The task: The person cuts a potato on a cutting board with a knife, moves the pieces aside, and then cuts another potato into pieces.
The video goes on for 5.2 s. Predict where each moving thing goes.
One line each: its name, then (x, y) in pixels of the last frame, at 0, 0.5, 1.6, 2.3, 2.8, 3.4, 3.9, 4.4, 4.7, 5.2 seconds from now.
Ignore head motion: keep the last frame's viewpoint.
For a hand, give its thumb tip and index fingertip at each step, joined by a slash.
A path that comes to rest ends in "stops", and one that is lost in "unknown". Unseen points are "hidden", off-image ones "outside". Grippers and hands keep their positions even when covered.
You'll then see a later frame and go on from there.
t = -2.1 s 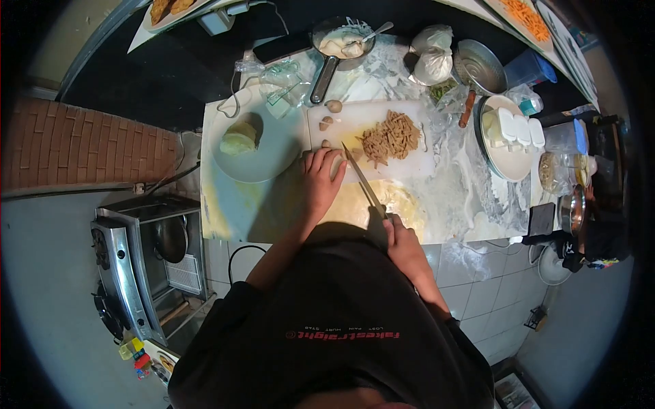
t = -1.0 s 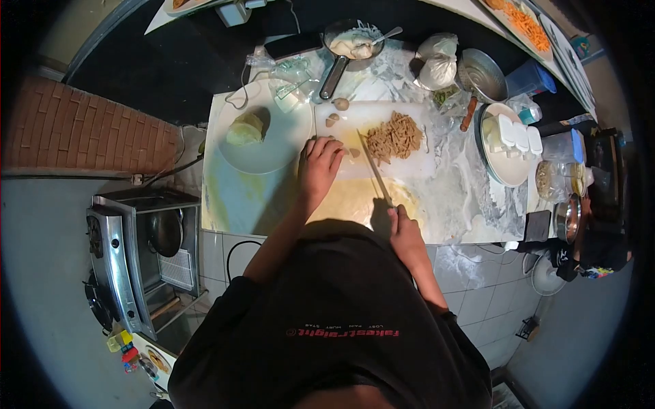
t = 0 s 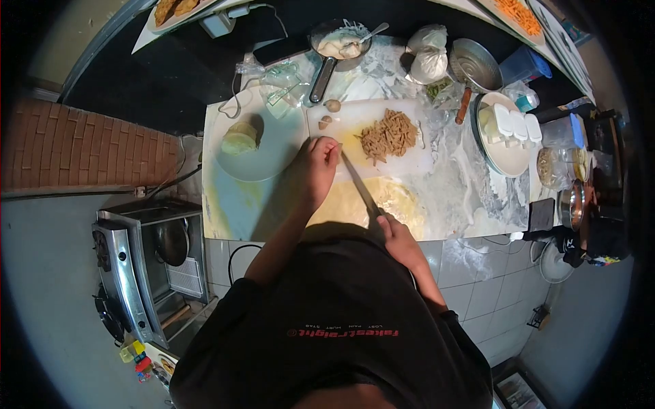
kitchen knife with black handle: (361, 188) (368, 178) (365, 173) (362, 178) (362, 176) (371, 171) stops
left hand: (335, 148)/(335, 144) (346, 152)/(342, 149) (346, 160)/(343, 151) (347, 159)/(343, 155) (346, 159)/(342, 154) (345, 159)/(343, 148) (348, 161)/(349, 150) (349, 162)/(350, 150) (347, 161)/(346, 149) (346, 159)/(341, 149)
right hand: (379, 218)/(382, 218) (384, 208)/(386, 209) (381, 206)/(387, 210) (373, 207)/(382, 209) (372, 204)/(383, 201) (388, 201)/(386, 205) (384, 200)/(390, 202) (385, 198)/(390, 201) (383, 198)/(389, 203) (385, 201)/(390, 207)

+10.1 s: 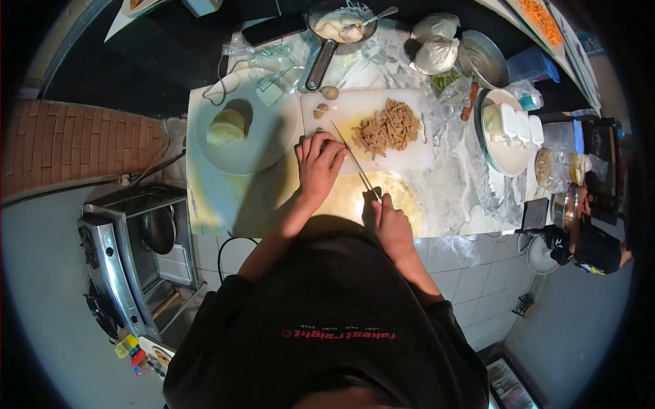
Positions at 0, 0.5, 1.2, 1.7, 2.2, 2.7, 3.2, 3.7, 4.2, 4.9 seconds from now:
kitchen knife with black handle: (361, 172) (366, 169) (369, 169) (368, 172) (366, 173) (364, 166) (382, 179) (366, 184) (369, 182) (366, 178)
left hand: (344, 154)/(341, 149) (343, 152)/(340, 143) (347, 154)/(345, 147) (347, 152)/(345, 146) (347, 152)/(345, 147) (349, 152)/(347, 145) (350, 153)/(350, 148) (323, 162)/(323, 153) (342, 161)/(336, 151) (343, 160)/(342, 148)
right hand: (374, 203)/(384, 206) (379, 203)/(386, 207) (382, 203)/(389, 206) (381, 204)/(390, 208) (377, 204)/(387, 208) (380, 197)/(380, 193) (391, 211)/(397, 213) (380, 213)/(384, 213) (383, 216)/(387, 217) (380, 210)/(384, 209)

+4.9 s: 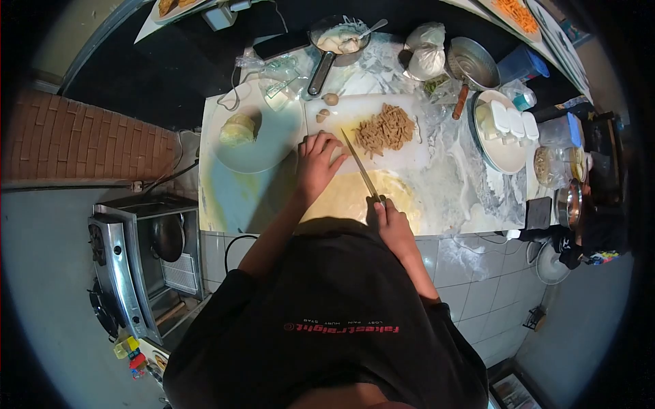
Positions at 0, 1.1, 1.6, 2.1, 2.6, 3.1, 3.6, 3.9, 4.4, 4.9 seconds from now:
kitchen knife with black handle: (364, 175) (363, 174) (358, 177) (358, 172) (376, 161) (373, 173) (366, 174) (371, 170) (378, 175) (368, 169)
small brown potato piece: hidden hidden hidden hidden hidden hidden (332, 141) (340, 138) (346, 136) (344, 143)
left hand: (342, 158)/(341, 147) (344, 157)/(342, 148) (344, 157)/(342, 148) (345, 157)/(342, 148) (344, 158)/(341, 148) (350, 154)/(348, 145) (329, 154)/(332, 143) (341, 147)/(341, 134) (341, 142)/(345, 131) (342, 148)/(342, 137)
right hand: (378, 204)/(383, 205) (376, 208)/(382, 211) (369, 209)/(379, 210) (370, 199)/(380, 200) (389, 192)/(389, 200) (388, 205)/(392, 206) (381, 203)/(385, 206) (386, 200)/(388, 208) (389, 208)/(392, 213) (381, 198)/(385, 204)

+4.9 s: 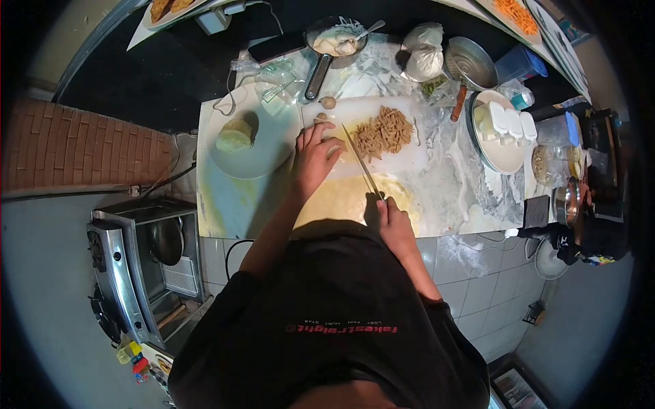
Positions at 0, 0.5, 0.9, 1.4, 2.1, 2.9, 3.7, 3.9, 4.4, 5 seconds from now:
kitchen knife with black handle: (366, 173) (365, 177) (362, 177) (360, 176) (359, 179) (356, 170) (387, 178) (389, 177) (383, 174) (368, 180)
left hand: (340, 153)/(340, 142) (339, 157)/(340, 146) (342, 161)/(339, 153) (342, 160)/(339, 153) (343, 160)/(339, 155) (341, 159)/(339, 155) (356, 142)/(351, 132) (368, 137)/(372, 133) (334, 154)/(330, 146) (354, 182)/(348, 161)
right hand: (380, 202)/(384, 208) (379, 206)/(383, 209) (377, 208)/(381, 212) (374, 208)/(380, 211) (370, 210)/(379, 211) (371, 198)/(379, 196) (402, 203)/(397, 226) (403, 203)/(400, 225) (399, 208)/(397, 203) (386, 209)/(390, 209)

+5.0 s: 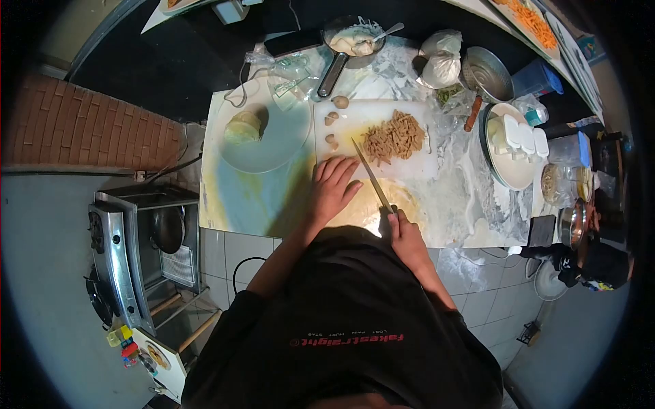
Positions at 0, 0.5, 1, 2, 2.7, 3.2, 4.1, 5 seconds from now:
kitchen knife with black handle: (376, 184) (373, 181) (375, 180) (373, 177) (383, 170) (374, 178) (372, 174) (369, 174)
small brown potato piece: (335, 145) (335, 145) (335, 145) (335, 145) (342, 150) (347, 154) (351, 155) (353, 157)
left hand: (360, 185)/(356, 163) (360, 184)/(357, 160) (359, 182)/(355, 157) (359, 181)/(355, 155) (356, 164)/(357, 155) stops
right hand: (391, 216)/(395, 216) (389, 213)/(394, 217) (389, 215)/(397, 219) (388, 207)/(395, 208) (396, 201)/(400, 205) (387, 207)/(392, 212) stops

